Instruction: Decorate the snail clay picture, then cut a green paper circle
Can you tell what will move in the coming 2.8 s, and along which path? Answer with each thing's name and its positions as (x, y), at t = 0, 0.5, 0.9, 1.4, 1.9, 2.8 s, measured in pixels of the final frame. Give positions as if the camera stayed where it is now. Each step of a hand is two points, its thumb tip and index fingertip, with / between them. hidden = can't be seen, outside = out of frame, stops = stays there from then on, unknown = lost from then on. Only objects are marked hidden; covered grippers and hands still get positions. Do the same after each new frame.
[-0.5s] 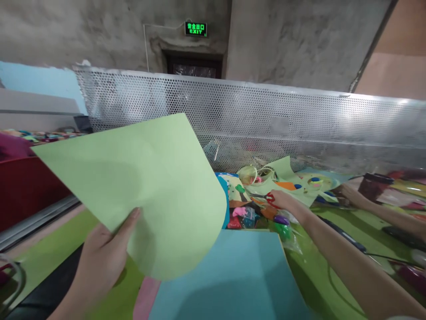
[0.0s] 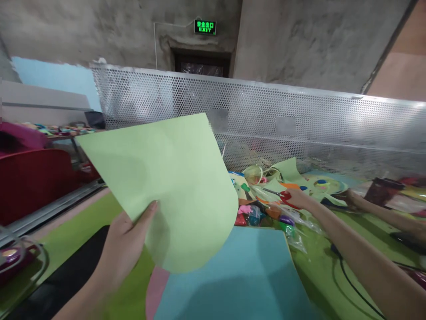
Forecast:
light green paper sheet (circle): (173, 188) (201, 200) (226, 211) (234, 214) (236, 205) (208, 186)
red-handled scissors: (283, 196) (278, 203) (291, 214) (293, 222) (302, 225) (271, 242)
right hand: (279, 196)/(279, 193) (264, 202)/(268, 204) (269, 215)/(281, 217) (274, 219)/(284, 220) (280, 217)/(289, 221) (261, 230)/(254, 241)

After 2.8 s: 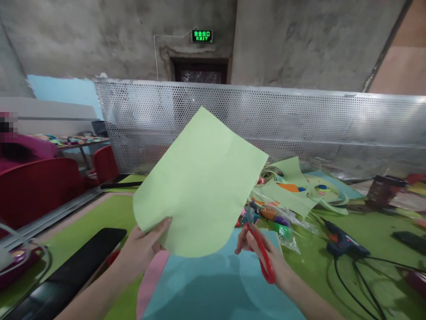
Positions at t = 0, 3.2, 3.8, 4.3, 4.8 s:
light green paper sheet (circle): (198, 188) (207, 191) (212, 200) (212, 204) (205, 202)
red-handled scissors: (257, 242) hidden (267, 235) (267, 234) (259, 241)
left hand: (168, 218)/(163, 201) (172, 224)/(171, 212) (174, 226)/(176, 215) (178, 229)/(177, 219) (165, 216)/(163, 225)

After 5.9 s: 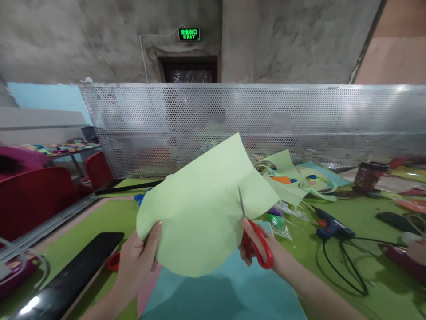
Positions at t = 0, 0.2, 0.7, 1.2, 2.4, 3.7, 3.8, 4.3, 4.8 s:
light green paper sheet (circle): (201, 212) (201, 213) (200, 214) (202, 219) (205, 231) (208, 251) (209, 253) (209, 258) (210, 266)
red-handled scissors: (252, 231) (251, 229) (254, 228) (258, 226) (260, 222) (266, 225) (267, 225) (268, 226) (270, 230)
left hand: (163, 225)/(155, 245) (164, 225)/(155, 248) (164, 226)/(155, 248) (164, 226)/(156, 251) (168, 228)/(162, 251) unknown
right hand: (240, 218)/(242, 242) (240, 218)/(246, 241) (244, 215)/(252, 239) (243, 213)/(252, 233) (246, 215)/(255, 232) (253, 221)/(268, 234) (255, 222)/(268, 236) (254, 228)/(272, 240) (254, 229)/(274, 243)

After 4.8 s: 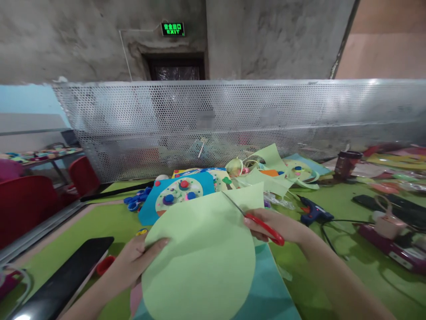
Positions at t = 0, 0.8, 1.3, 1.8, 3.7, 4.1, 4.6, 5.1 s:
light green paper sheet (circle): (200, 260) (200, 256) (196, 261) hidden (171, 224) (181, 248) (195, 216) (197, 235)
red-handled scissors: (254, 220) (252, 221) (251, 224) (253, 228) hidden (222, 208) (245, 207) (249, 208)
large green paper offcut: hidden hidden (257, 222) (259, 242) hidden (278, 168) stops
left hand: (172, 240)/(168, 258) (170, 230)/(158, 248) (168, 228)/(152, 250) unknown
right hand: (239, 220)/(259, 232) (237, 221)/(254, 231) (237, 221)/(257, 237) (236, 230)/(254, 242) unknown

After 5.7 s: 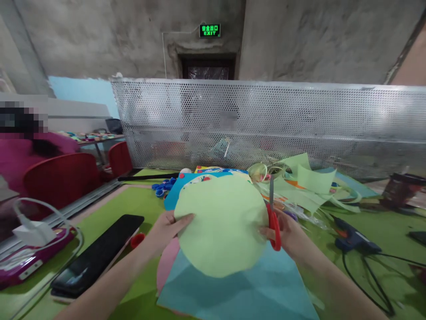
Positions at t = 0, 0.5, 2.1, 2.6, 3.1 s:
light green paper sheet (circle): (222, 225) (219, 262) (190, 216) (206, 230) (218, 239)
red-handled scissors: (273, 218) (273, 221) (253, 221) (258, 223) hidden
left hand: (195, 217)/(198, 224) (183, 247)/(193, 230) (172, 194)/(171, 198) (184, 205)/(182, 207) (192, 212)/(195, 211)
right hand: (255, 228)/(255, 214) (258, 235)/(264, 222) (247, 229)/(253, 223) (248, 233)/(251, 220) unknown

